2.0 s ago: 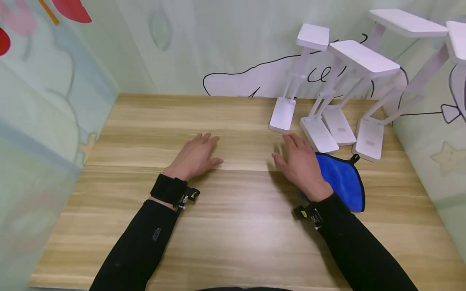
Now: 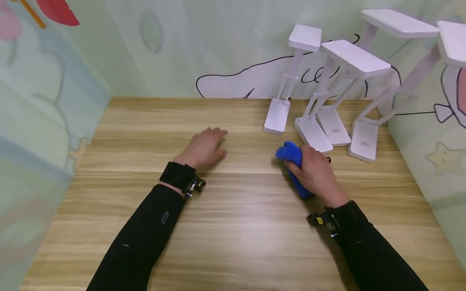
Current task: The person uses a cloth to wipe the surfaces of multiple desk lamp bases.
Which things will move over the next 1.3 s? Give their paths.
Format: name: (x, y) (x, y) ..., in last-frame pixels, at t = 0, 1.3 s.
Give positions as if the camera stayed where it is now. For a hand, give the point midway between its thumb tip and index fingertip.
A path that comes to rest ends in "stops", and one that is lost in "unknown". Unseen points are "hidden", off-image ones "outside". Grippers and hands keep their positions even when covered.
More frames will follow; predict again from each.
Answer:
small white folding desk lamp: (291, 77) (273, 81)
left hand: (232, 140) (262, 129)

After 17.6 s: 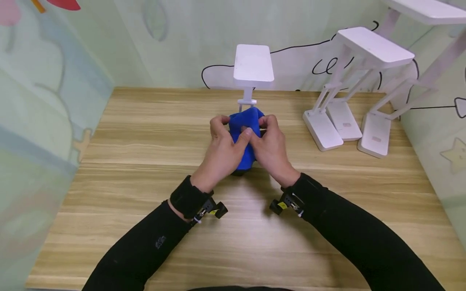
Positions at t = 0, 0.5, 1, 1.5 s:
blue cleaning cloth: (245, 137) (233, 138) (229, 145) (207, 124)
left hand: (246, 125) (238, 116) (247, 123) (223, 115)
right hand: (256, 126) (245, 134) (241, 136) (261, 144)

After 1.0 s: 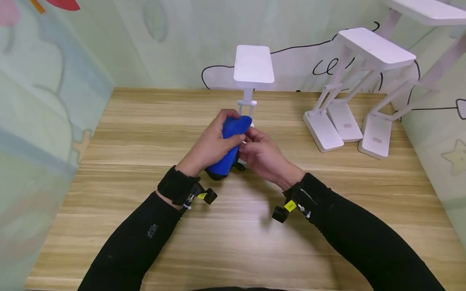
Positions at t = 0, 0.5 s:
blue cleaning cloth: (229, 145) (207, 125)
left hand: (247, 124) (223, 116)
right hand: (241, 136) (261, 144)

